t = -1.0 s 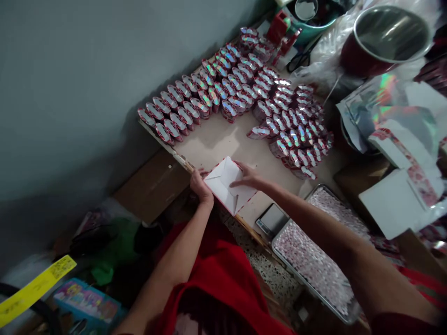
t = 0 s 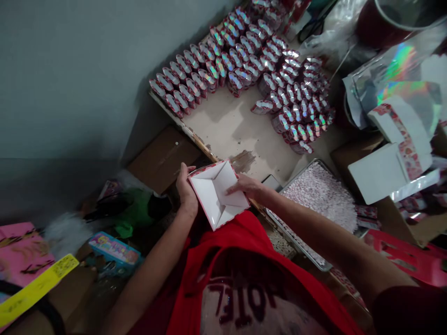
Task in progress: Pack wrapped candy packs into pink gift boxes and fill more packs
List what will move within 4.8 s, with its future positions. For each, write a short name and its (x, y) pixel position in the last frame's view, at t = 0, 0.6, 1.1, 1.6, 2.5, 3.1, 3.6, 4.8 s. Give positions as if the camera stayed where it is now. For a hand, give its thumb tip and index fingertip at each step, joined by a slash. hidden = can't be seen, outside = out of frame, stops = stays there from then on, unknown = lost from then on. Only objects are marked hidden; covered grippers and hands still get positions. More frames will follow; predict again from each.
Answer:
pink strawberry gift box: (219, 194) (228, 177) (247, 132) (270, 149) (268, 138) stops
bunch of shiny candy packs: hidden hidden hidden hidden (195, 97) (202, 108) (236, 124) (270, 130)
right hand: (226, 195)/(221, 183) (244, 175)/(234, 160) (231, 150)/(226, 153) (253, 164)/(250, 153) (196, 94)/(197, 84) (187, 95)/(193, 83) (239, 128)/(255, 100) (258, 139)/(257, 136)

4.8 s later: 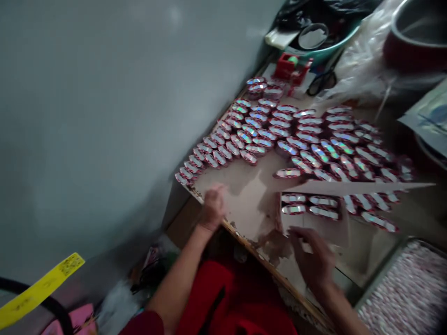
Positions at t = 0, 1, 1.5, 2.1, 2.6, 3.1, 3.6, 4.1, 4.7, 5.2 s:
pink strawberry gift box: (312, 216) (312, 216) (312, 216) (312, 216) (312, 216) (313, 215) (303, 220) (302, 219) (300, 231) (299, 232)
bunch of shiny candy packs: (190, 170) (199, 173) (230, 190) (299, 229) (307, 226) (313, 228) (297, 229) (294, 228) hidden hidden
right hand: (293, 234)/(290, 230) (183, 169)/(185, 161) unknown

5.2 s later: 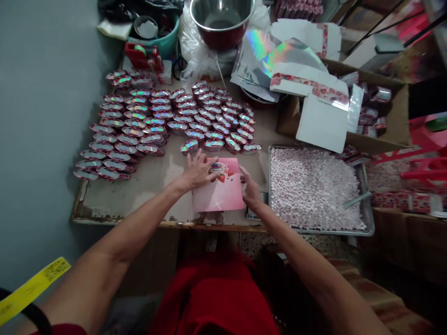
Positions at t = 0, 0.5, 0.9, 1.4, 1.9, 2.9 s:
pink strawberry gift box: (218, 184) (218, 182) (217, 181) (212, 177) stops
left hand: (217, 173)/(216, 157) (217, 175)/(219, 156) (186, 188)/(185, 182) (232, 206)/(230, 196) (222, 202)/(223, 198) (203, 192)/(196, 185)
right hand: (236, 186)/(239, 168) (218, 176)/(223, 156) (212, 206)/(206, 176) (211, 192)/(205, 169) (213, 191)/(207, 168) (216, 192)/(210, 176)

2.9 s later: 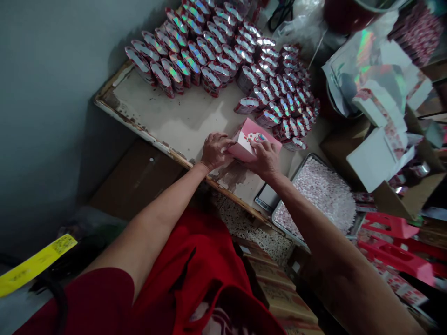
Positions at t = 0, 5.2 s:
pink strawberry gift box: (381, 149) (351, 150)
left hand: (236, 153)/(233, 144) (395, 137)/(399, 119)
right hand: (247, 161)/(251, 143) (289, 198)/(299, 192)

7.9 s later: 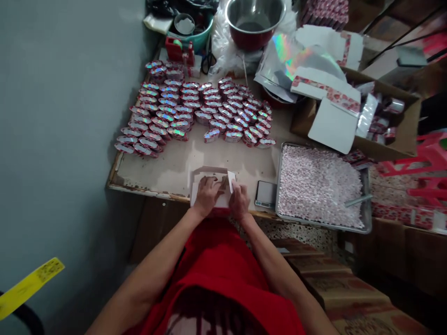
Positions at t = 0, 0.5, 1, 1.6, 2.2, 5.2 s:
pink strawberry gift box: (212, 190) (217, 191) (214, 192) (217, 191) (223, 205) (232, 160)
left hand: (220, 194)/(217, 194) (197, 192)/(202, 183) (201, 197)/(204, 191) (198, 192)/(198, 186) (202, 193)/(203, 193) (158, 162)/(141, 142)
right hand: (235, 191)/(232, 181) (227, 189)/(227, 183) (227, 193)/(216, 187) (221, 193)/(213, 169) (226, 204)/(222, 195) (182, 188)/(184, 168)

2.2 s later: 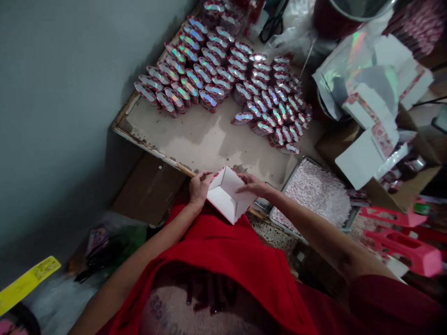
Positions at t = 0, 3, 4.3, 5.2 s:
pink strawberry gift box: (230, 194) (254, 155) stops
bunch of shiny candy packs: hidden (169, 107) (247, 146) (247, 146)
bunch of shiny candy packs: hidden (207, 158) (265, 152) (265, 152)
bunch of shiny candy packs: hidden (165, 66) (163, 84) (151, 94)
bunch of shiny candy packs: hidden (187, 78) (179, 72) (176, 99)
single shiny candy pack: hidden (210, 89) (210, 89) (208, 106)
left hand: (213, 175)/(213, 175) (182, 124)/(171, 93) (166, 98)/(156, 74) (156, 97)/(143, 93)
right hand: (235, 194)/(230, 183) (202, 163)/(211, 144) (188, 96)/(192, 85) (179, 115)/(181, 102)

